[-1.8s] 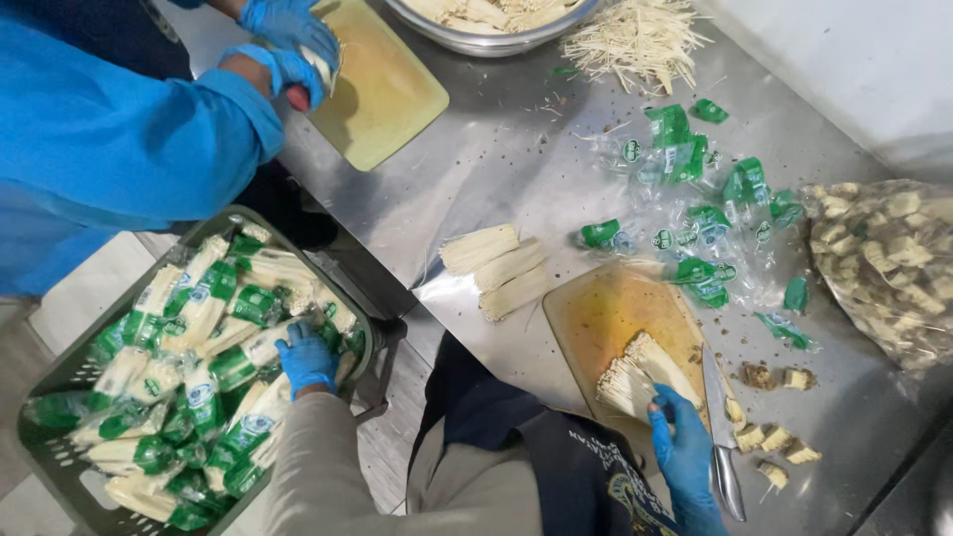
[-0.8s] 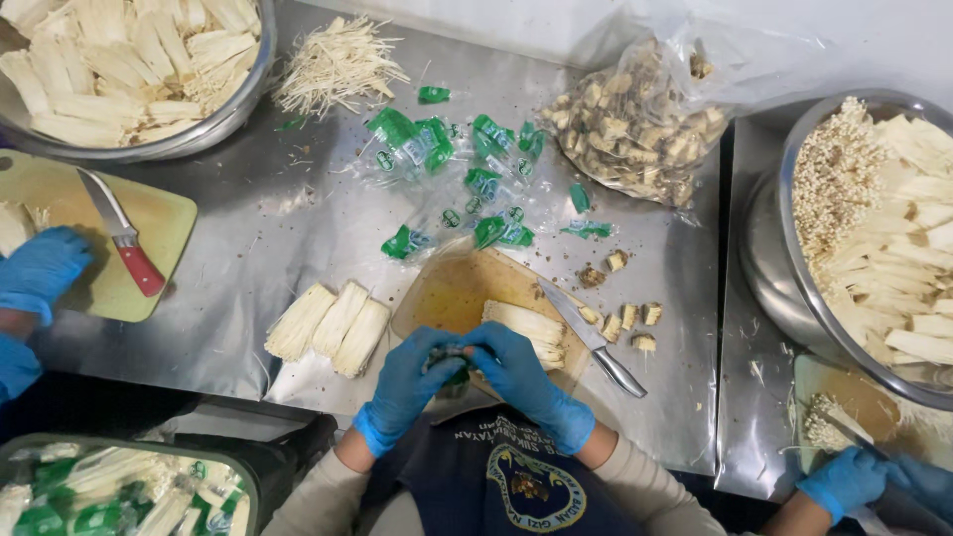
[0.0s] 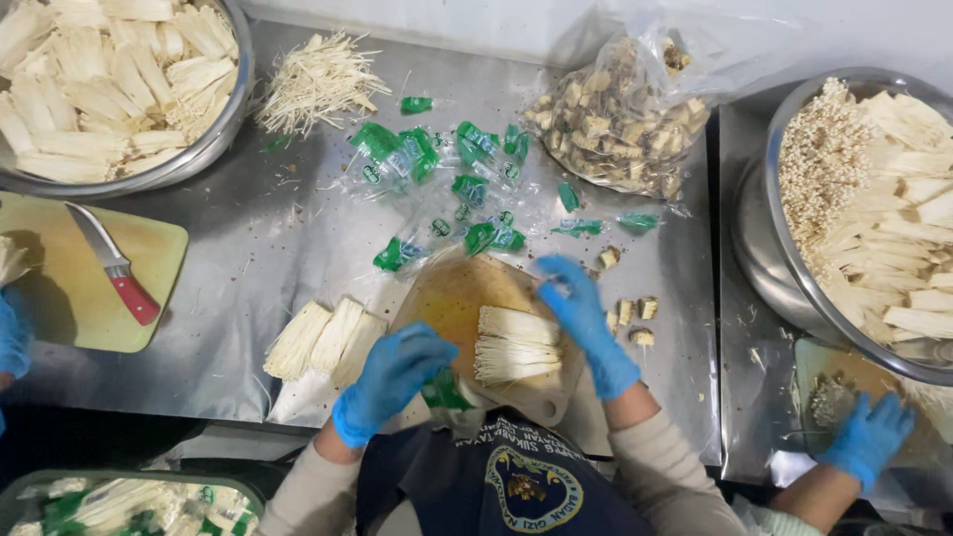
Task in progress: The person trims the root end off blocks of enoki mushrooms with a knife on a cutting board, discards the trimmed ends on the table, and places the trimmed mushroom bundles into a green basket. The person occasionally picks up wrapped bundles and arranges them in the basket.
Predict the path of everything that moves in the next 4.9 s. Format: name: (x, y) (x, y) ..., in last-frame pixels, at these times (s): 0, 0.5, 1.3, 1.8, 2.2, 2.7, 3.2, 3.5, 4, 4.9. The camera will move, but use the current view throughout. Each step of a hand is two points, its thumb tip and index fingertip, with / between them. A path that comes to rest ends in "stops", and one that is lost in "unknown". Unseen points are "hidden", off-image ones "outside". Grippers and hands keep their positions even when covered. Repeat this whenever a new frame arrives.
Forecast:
enoki mushroom bundle: (445, 399) (486, 358) (498, 371) (486, 374) (489, 376) (521, 295) (522, 306) stops
enoki mushroom bundle: hidden hidden hidden hidden hidden hidden outside outside (360, 399) (469, 372)
green and clear plastic wrapper: (444, 393) (484, 346) (497, 366) (483, 366) (496, 361) (376, 196) (284, 178) stops
green and clear plastic wrapper: hidden hidden hidden hidden hidden hidden outside outside (364, 410) (466, 376)
left hand: (438, 361)/(445, 351) (475, 339)/(479, 333) (494, 346)/(496, 335) (477, 333)/(478, 329) (474, 399)/(475, 356) (369, 282)/(353, 245) (230, 532)/(150, 530) outside/(140, 522) (374, 409)/(370, 384) (470, 344)/(472, 337)
right hand: (544, 286)/(539, 277) (495, 352)/(495, 327) (505, 368)/(517, 346) (498, 373)/(498, 348) (517, 362)/(515, 347) (550, 313)/(550, 304) (570, 333)/(558, 319) (536, 342)/(529, 333) (437, 394)/(419, 352) (486, 347)/(486, 342)

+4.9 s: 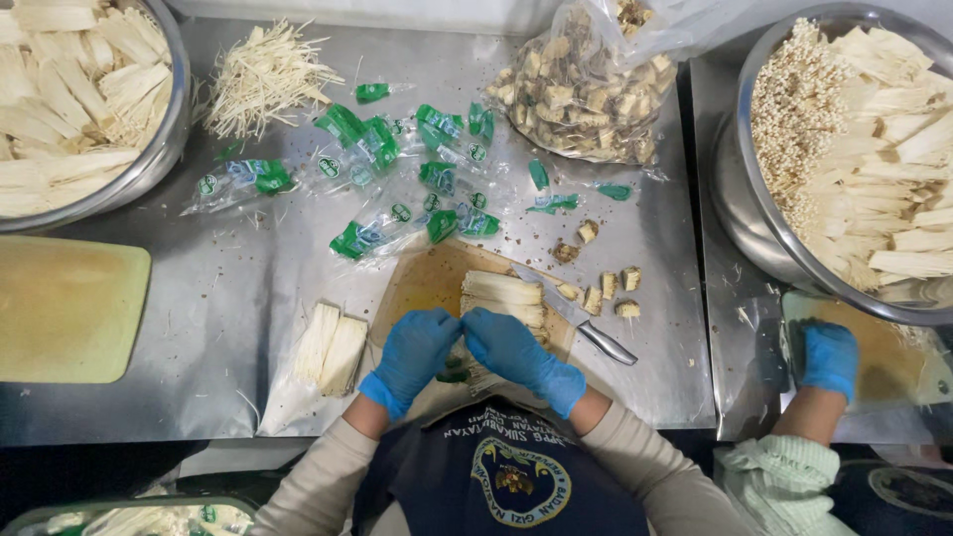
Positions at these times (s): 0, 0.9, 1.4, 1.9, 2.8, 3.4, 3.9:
enoki mushroom bundle: (454, 362) (447, 364) (474, 346) (477, 351) (564, 277) (484, 294) (491, 290)
green and clear plastic wrapper: (453, 366) (442, 382) (467, 371) (476, 367) (411, 250) (364, 232) (364, 232)
left hand: (453, 334)/(454, 327) (439, 292)/(446, 290) (463, 321)/(466, 323) (466, 307)/(468, 316) (402, 254)/(390, 233) (486, 329)/(476, 285) (494, 354)/(510, 300)
right hand: (469, 335)/(469, 330) (464, 349)/(450, 318) (470, 334)/(481, 307) (477, 326)/(482, 306) (602, 284)/(592, 280) (511, 383)/(512, 370) (568, 339)/(575, 310)

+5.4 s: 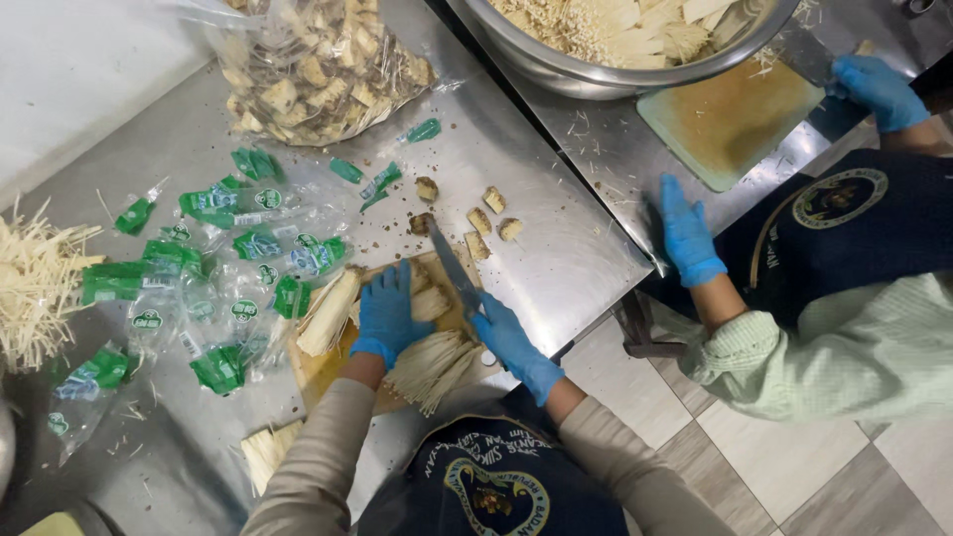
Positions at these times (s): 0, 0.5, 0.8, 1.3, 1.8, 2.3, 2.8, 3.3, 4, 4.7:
steel-handled knife: (465, 287) (458, 304) (459, 302) (448, 296) (444, 305) (441, 285) (441, 285) (441, 285) (441, 285) (477, 341)
enoki mushroom bundle: (417, 302) (415, 299) (420, 299) (415, 304) (409, 307) (381, 330) (413, 284) (633, 166) (680, 138) (680, 138)
enoki mushroom bundle: (329, 311) (329, 311) (329, 311) (329, 311) (329, 311) (329, 311) (329, 311) (327, 306) (381, 340) (371, 341)
left hand: (431, 326)/(401, 261) (437, 320)/(394, 261) (441, 316)/(398, 261) (444, 317)/(400, 267) (429, 328)/(390, 264) (395, 280)/(350, 241) (392, 269)/(379, 236) (353, 324)/(305, 304) (451, 374)/(418, 297) (448, 360)/(411, 304)
right hand: (469, 313)/(472, 288) (468, 328)/(470, 313) (472, 329)/(473, 316) (455, 320)/(453, 301) (462, 313)/(456, 292) (373, 317)/(380, 275) (412, 261)/(405, 243) (608, 190)/(637, 142) (467, 362)/(473, 348) (496, 371)/(493, 340)

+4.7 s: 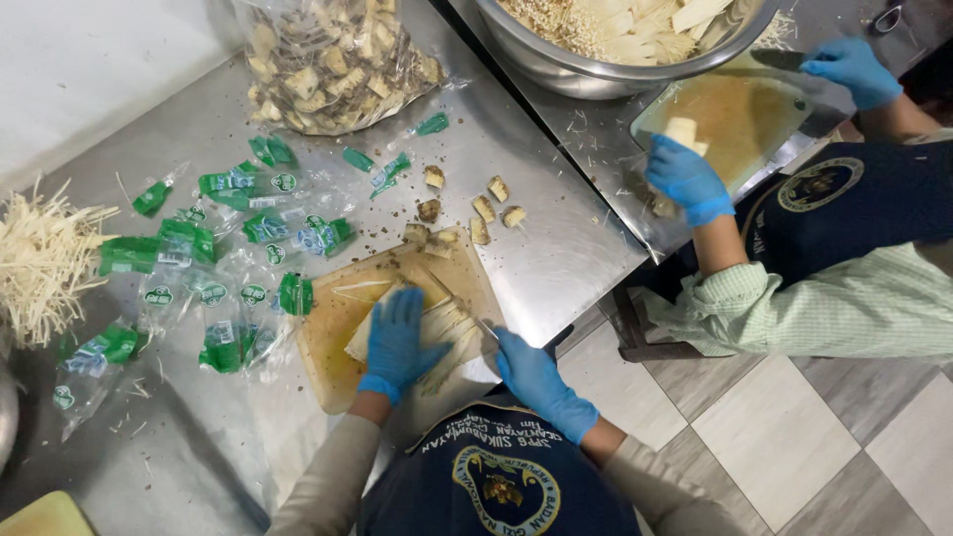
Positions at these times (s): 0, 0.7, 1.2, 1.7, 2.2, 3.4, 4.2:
steel-handled knife: (479, 323) (476, 338) (475, 286) (481, 278) (453, 297) (477, 263) (460, 247)
loose splayed enoki bunch: (442, 339) (423, 336) (419, 326) outside (201, 508) stops
enoki mushroom bundle: (375, 323) (375, 323) (375, 323) (375, 323) (375, 323) (230, 439) (175, 526)
left hand: (451, 344)/(416, 288) (460, 337)/(438, 302) (442, 329)/(433, 306) (184, 489)/(170, 480) (348, 334)/(302, 312) (247, 416)/(219, 421) (307, 431)/(278, 426)
right hand: (497, 354)/(495, 324) (483, 355)/(479, 328) (485, 309)/(490, 294) (491, 299)/(499, 288) (475, 318)/(470, 291) (485, 281)/(487, 257) (420, 316)/(442, 301)

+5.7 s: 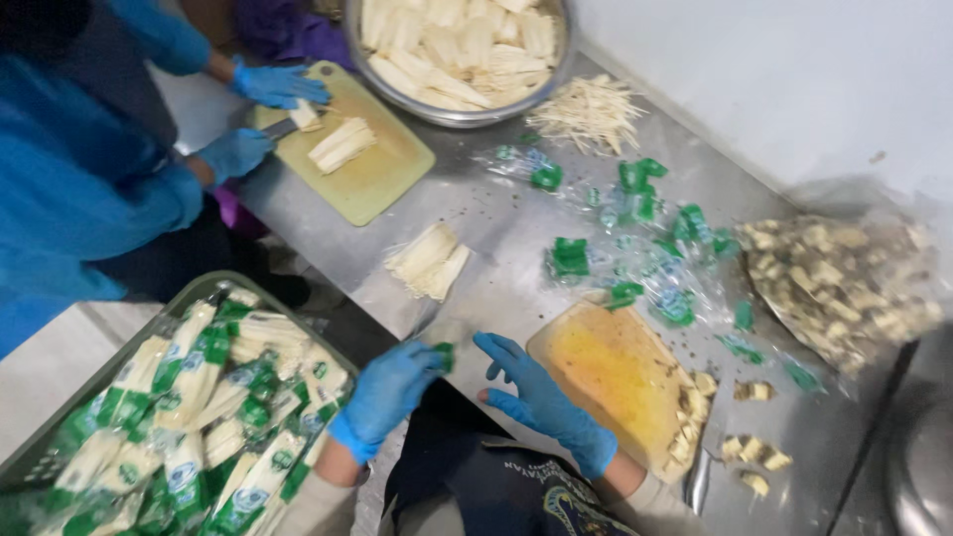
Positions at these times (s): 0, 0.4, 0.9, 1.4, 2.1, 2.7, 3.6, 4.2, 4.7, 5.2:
enoki mushroom bundle: (442, 345) (579, 411) (599, 430) (604, 430) (600, 427) (692, 430) (635, 414) stops
green and clear plastic wrapper: (570, 258) (570, 258) (570, 258) (570, 258) (570, 258) (570, 258) (608, 162) (644, 156) (633, 163) (632, 164)
green and clear plastic wrapper: (442, 354) (576, 407) (598, 424) (596, 418) (591, 420) (569, 287) (626, 352) (692, 222) (732, 209) (732, 209)
bunch of empty green plastic wrappers: (663, 238) (663, 238) (663, 238) (663, 238) (663, 238) (663, 238) (663, 238) (663, 238) (738, 194) (720, 186)
left hand: (433, 375)/(438, 362) (579, 384)/(581, 379) (604, 401)/(603, 396) (595, 393)/(601, 393) (599, 390)/(600, 393) (563, 315)/(547, 287) (582, 206)/(593, 153) (676, 184)/(692, 146) (690, 168)/(714, 169) (316, 268)/(295, 239)
right hand: (489, 395)/(485, 353) (591, 398)/(595, 374) (617, 407)/(619, 403) (690, 411)/(696, 398) (596, 426)/(607, 408) (728, 453)/(715, 449) (618, 370)/(614, 344) (661, 267)/(666, 276) (632, 321)/(637, 315) (621, 276)/(619, 273)

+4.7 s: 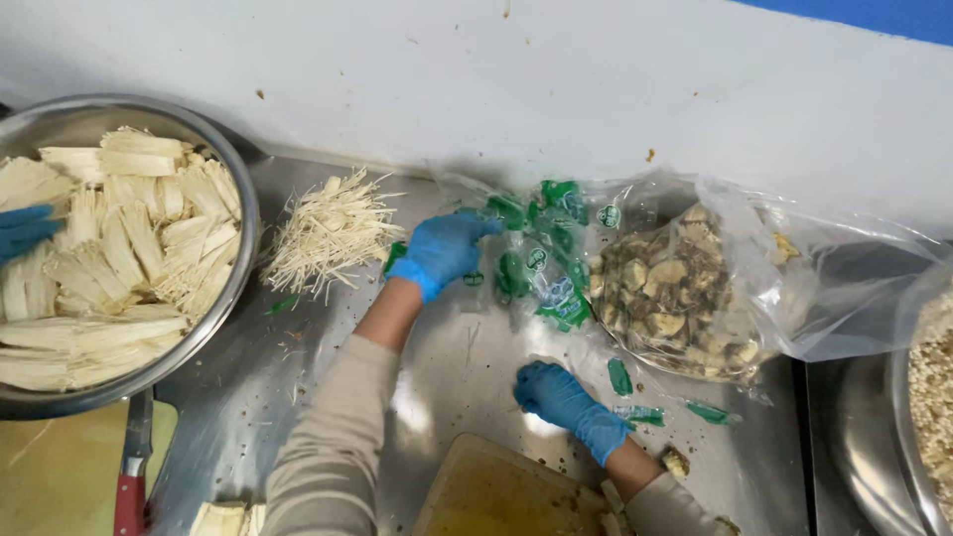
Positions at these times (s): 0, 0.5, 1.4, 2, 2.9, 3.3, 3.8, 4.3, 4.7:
enoki bundle in green packet: hidden hidden outside outside outside outside outside outside (526, 500)
bunch of empty green plastic wrappers: (539, 241) (523, 227) stops
left hand: (472, 242)/(500, 226) outside outside outside outside outside outside (500, 500)/(502, 487) (512, 491)/(512, 492)
right hand: (518, 410)/(520, 400) (485, 361)/(482, 356) (486, 495)/(478, 472) outside outside outside (688, 473)/(669, 473) outside/(513, 504) (543, 507)/(538, 470)

